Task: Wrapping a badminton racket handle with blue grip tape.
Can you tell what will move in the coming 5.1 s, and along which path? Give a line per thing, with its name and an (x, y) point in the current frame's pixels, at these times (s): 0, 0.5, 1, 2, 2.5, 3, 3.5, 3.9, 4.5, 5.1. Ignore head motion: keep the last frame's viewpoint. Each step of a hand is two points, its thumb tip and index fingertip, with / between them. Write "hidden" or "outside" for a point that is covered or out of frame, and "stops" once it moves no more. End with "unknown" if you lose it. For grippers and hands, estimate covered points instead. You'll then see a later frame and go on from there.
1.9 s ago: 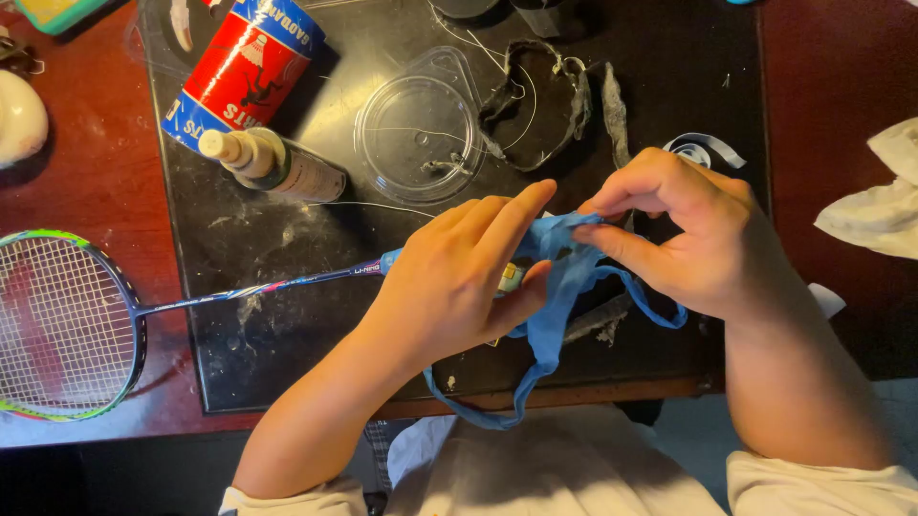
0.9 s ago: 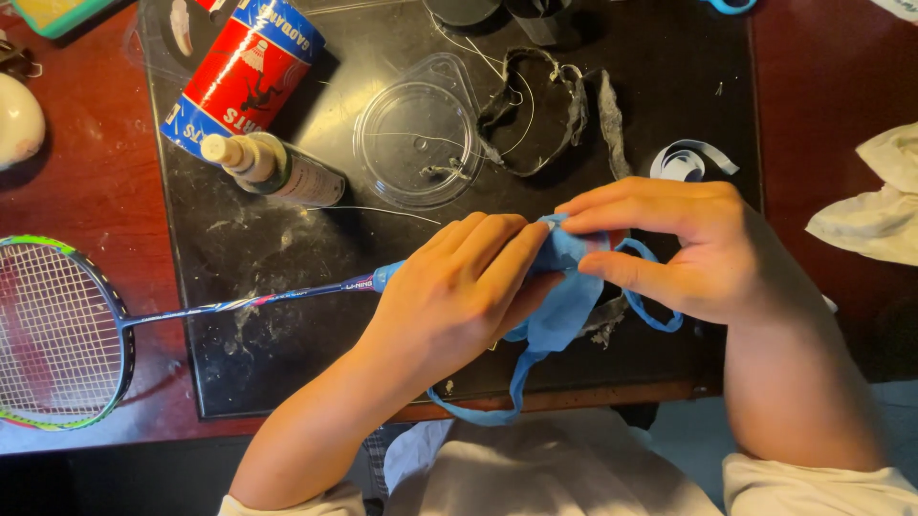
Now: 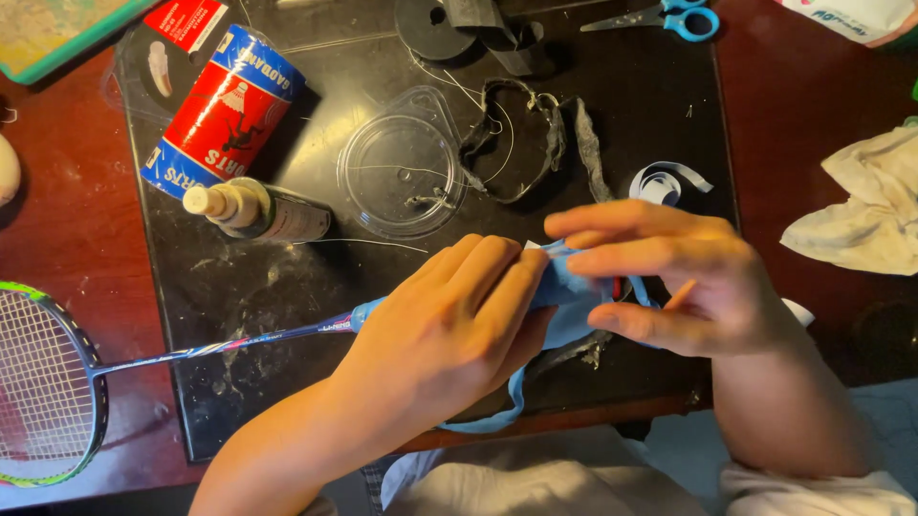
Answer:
badminton racket: (251, 341) (253, 347) (239, 346) (227, 353) (234, 365) (219, 329) (236, 323) (223, 350) (232, 370) (238, 357)
blue grip tape: (571, 308) (571, 302) (567, 300) (568, 305) (568, 301) (569, 301) (573, 291) (570, 285) (564, 287) (570, 309)
left hand: (537, 328)/(543, 253) (543, 335)/(537, 276) (543, 331)/(535, 269) (543, 317)/(508, 276) (558, 317)/(532, 271) (542, 323)/(548, 227) (527, 299)/(571, 228) (541, 301)/(555, 214) (536, 292)/(533, 195) (539, 368)/(530, 295)
right hand: (606, 324)/(587, 269) (591, 327)/(584, 266) (572, 304)/(558, 242) (603, 270)/(593, 250) (619, 275)/(603, 231) (595, 280)/(593, 233) (612, 264)/(605, 220) (616, 257)/(605, 188) (611, 276)/(628, 204) (585, 282)/(567, 261)

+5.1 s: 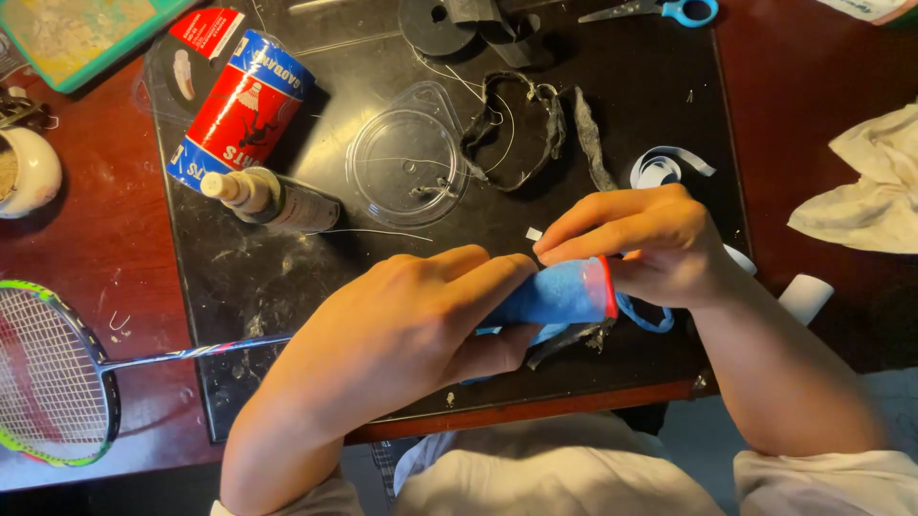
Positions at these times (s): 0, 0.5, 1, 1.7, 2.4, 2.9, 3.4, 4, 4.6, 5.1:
badminton racket: (241, 344) (243, 326) (242, 321) (239, 336) (260, 344) (245, 338) (230, 332) (274, 281) (277, 280) (265, 285)
blue grip tape: (562, 301) (557, 287) (547, 288) (552, 283) (564, 270) (570, 273) (547, 266) (575, 252) (583, 251) (563, 262)
left hand: (526, 355)/(517, 284) (520, 298)/(559, 192) (524, 288)/(529, 209) (532, 317)/(512, 263) (540, 325)/(526, 276) (550, 314)/(535, 269) (535, 244)/(558, 211) (552, 285)/(567, 204) (568, 273)/(558, 215) (572, 302)/(538, 296)
right hand: (577, 275)/(559, 255) (581, 324)/(561, 294) (565, 302)/(577, 286) (559, 252)/(563, 234) (585, 244)/(576, 229) (579, 260)/(569, 235) (581, 286)/(572, 273) (605, 262)/(596, 194) (612, 248)/(607, 215) (614, 248)/(604, 210)

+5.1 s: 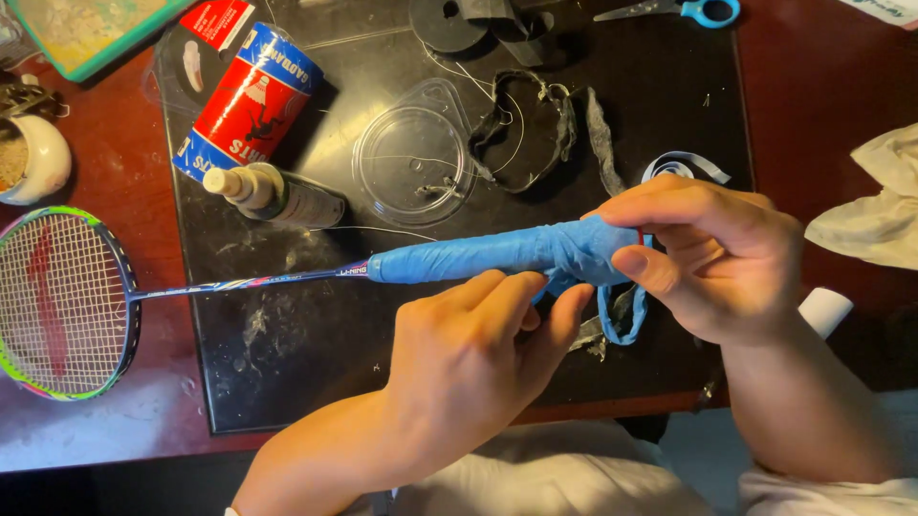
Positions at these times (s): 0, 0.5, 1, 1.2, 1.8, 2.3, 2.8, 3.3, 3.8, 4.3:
badminton racket: (273, 281) (273, 282) (269, 282) (272, 281) (280, 281) (265, 282) (259, 273) (228, 257) (238, 269) (266, 288)
blue grip tape: (574, 265) (573, 267) (578, 269) (579, 272) (588, 269) (574, 258) (593, 247) (607, 266) (609, 255) (609, 245)
left hand: (583, 307)/(547, 300) (565, 296)/(551, 309) (564, 275)/(538, 277) (553, 284)/(526, 281) (565, 297)/(575, 200) (520, 266)/(546, 194) (527, 267)/(557, 204) (505, 243)/(550, 230) (513, 246)/(591, 213) (527, 289)/(578, 216)
right hand: (627, 252)/(618, 213) (620, 256)/(614, 214) (612, 266)/(607, 221) (614, 266)/(605, 221) (616, 257)/(607, 217) (610, 276)/(621, 196) (602, 288)/(605, 255) (639, 277)/(649, 262) (629, 277)/(646, 266) (635, 236)/(650, 180)

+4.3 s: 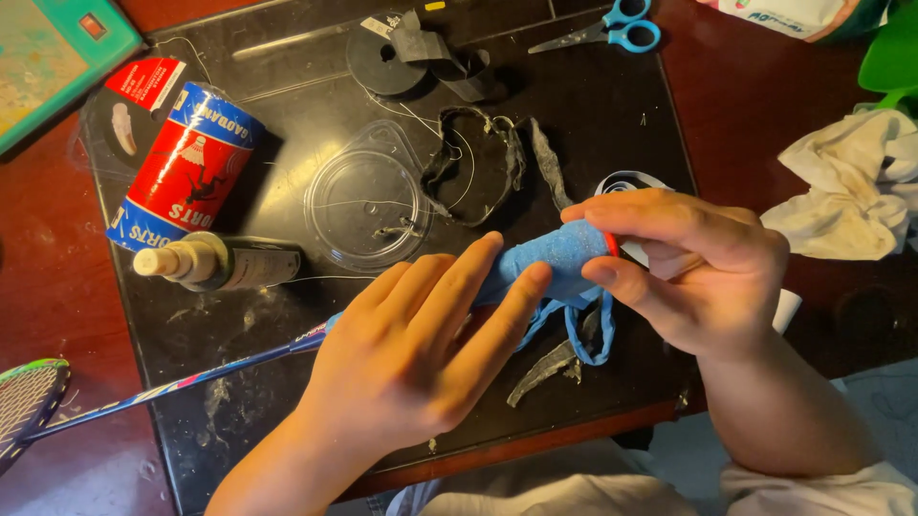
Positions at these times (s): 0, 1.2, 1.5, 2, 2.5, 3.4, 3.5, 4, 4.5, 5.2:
badminton racket: (215, 373) (160, 359) (166, 355) (176, 353) (181, 348) (223, 323) (224, 321) (227, 322) (230, 315) (221, 321)
blue grip tape: (571, 280) (533, 294) (551, 291) (547, 295) (551, 298) (565, 289) (565, 286) (566, 291) (561, 281) (558, 286)
left hand: (495, 332)/(537, 259) (485, 305)/(483, 249) (525, 312)/(506, 235) (502, 309)/(497, 232) (504, 313)/(474, 294) (564, 326)/(552, 314) (564, 317)/(577, 317) (544, 333)/(543, 334) (565, 312)/(546, 305) (537, 316)/(528, 314)
right hand: (596, 265)/(603, 210) (556, 300)/(544, 270) (558, 312)/(550, 286) (587, 332)/(572, 300) (604, 325)/(602, 285) (602, 269)/(612, 219) (609, 265)/(619, 214) (603, 262)/(610, 222) (601, 260)/(611, 220) (598, 267)/(605, 215)

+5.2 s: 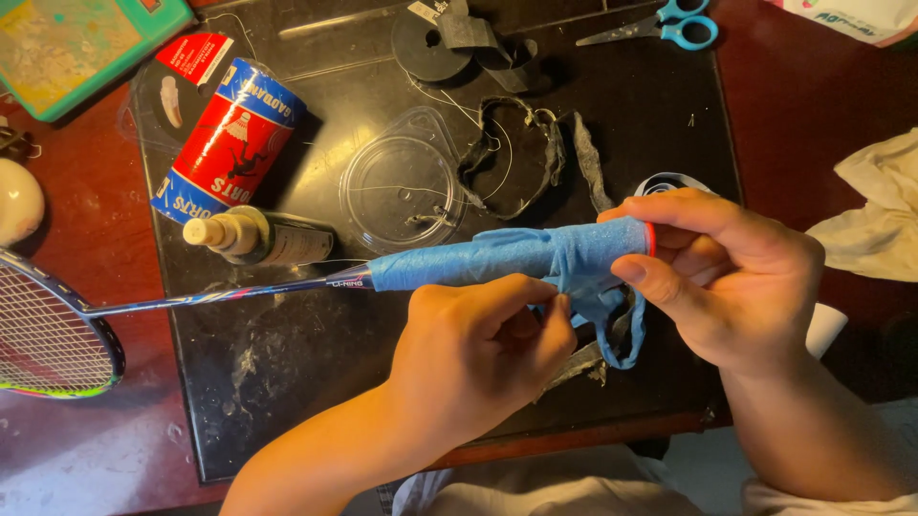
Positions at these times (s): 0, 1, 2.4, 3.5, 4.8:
badminton racket: (251, 291) (243, 301) (257, 370) (270, 382) (242, 396)
blue grip tape: (588, 280) (590, 286) (598, 273) (596, 264) (568, 289)
left hand: (565, 307)/(555, 306) (550, 305)/(552, 222) (554, 284)/(566, 185) (579, 292)/(598, 169) (563, 299)/(577, 182)
right hand: (631, 263)/(642, 210) (624, 292)/(641, 239) (630, 308)/(656, 310) (628, 266)/(646, 258) (579, 286)/(575, 257)

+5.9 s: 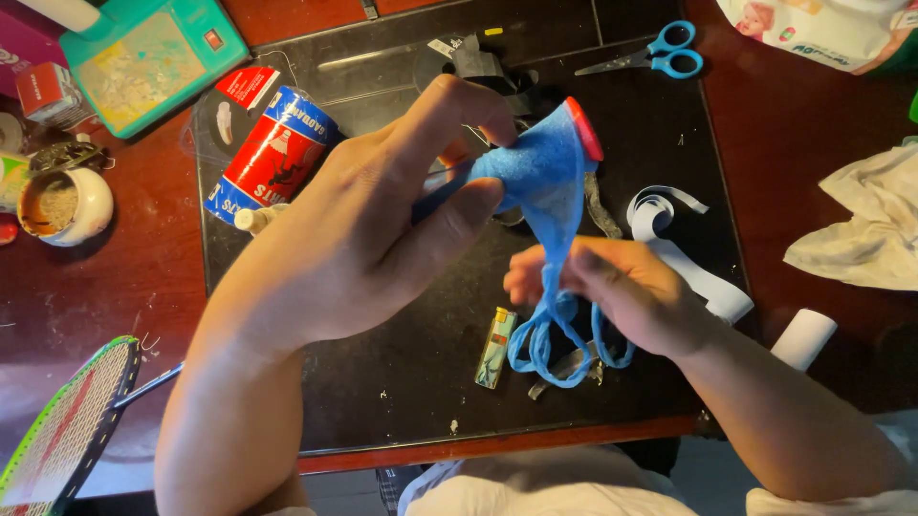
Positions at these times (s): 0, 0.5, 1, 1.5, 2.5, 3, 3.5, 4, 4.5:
badminton racket: (179, 370) (245, 364) (249, 368) (289, 332) (267, 332) (287, 315) (292, 316) (303, 311) (302, 314)
blue grip tape: (554, 265) (585, 258) (592, 262) (576, 282) (577, 269) (583, 266) (593, 267) (611, 267) (613, 265)
left hand: (496, 196)/(494, 136) (567, 217)/(558, 180) (563, 226)/(533, 192) (573, 262)/(528, 215) (589, 257)/(582, 218) (577, 213)/(583, 181) (580, 271)/(605, 191) (583, 258)/(602, 216) (575, 265)/(560, 242)
right hand: (581, 253)/(524, 268) (610, 260)/(613, 228) (609, 254)/(590, 249) (596, 280)/(589, 253) (617, 252)/(608, 239) (617, 250)/(609, 238) (622, 272)/(627, 245) (636, 288)/(616, 276) (650, 289)/(639, 290)

